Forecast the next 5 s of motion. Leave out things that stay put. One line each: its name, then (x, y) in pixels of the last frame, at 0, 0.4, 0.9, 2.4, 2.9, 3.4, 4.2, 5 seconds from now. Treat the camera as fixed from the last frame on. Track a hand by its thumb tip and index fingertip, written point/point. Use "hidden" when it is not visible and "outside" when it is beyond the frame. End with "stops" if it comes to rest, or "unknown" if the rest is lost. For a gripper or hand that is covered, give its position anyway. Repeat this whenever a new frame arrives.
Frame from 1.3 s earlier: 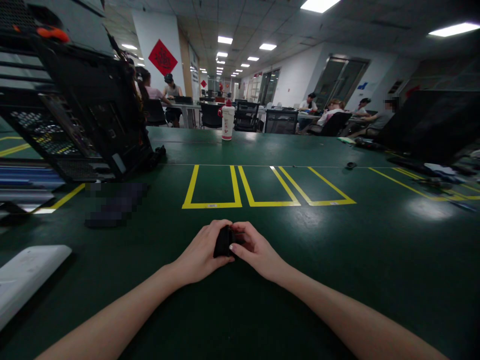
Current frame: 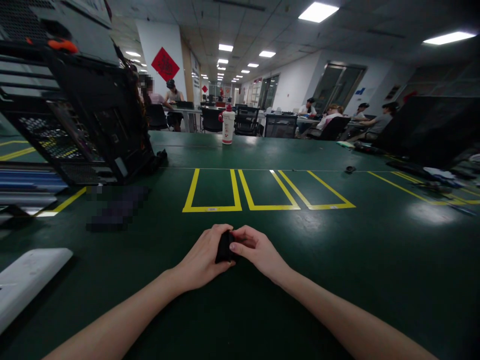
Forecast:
right hand: (232, 246)/(230, 239) (234, 247)/(233, 241) (235, 255)/(232, 239) (234, 246)/(232, 240) (233, 250)/(230, 240) (233, 255)/(232, 240) (233, 249)/(230, 236) (234, 250)/(232, 241)

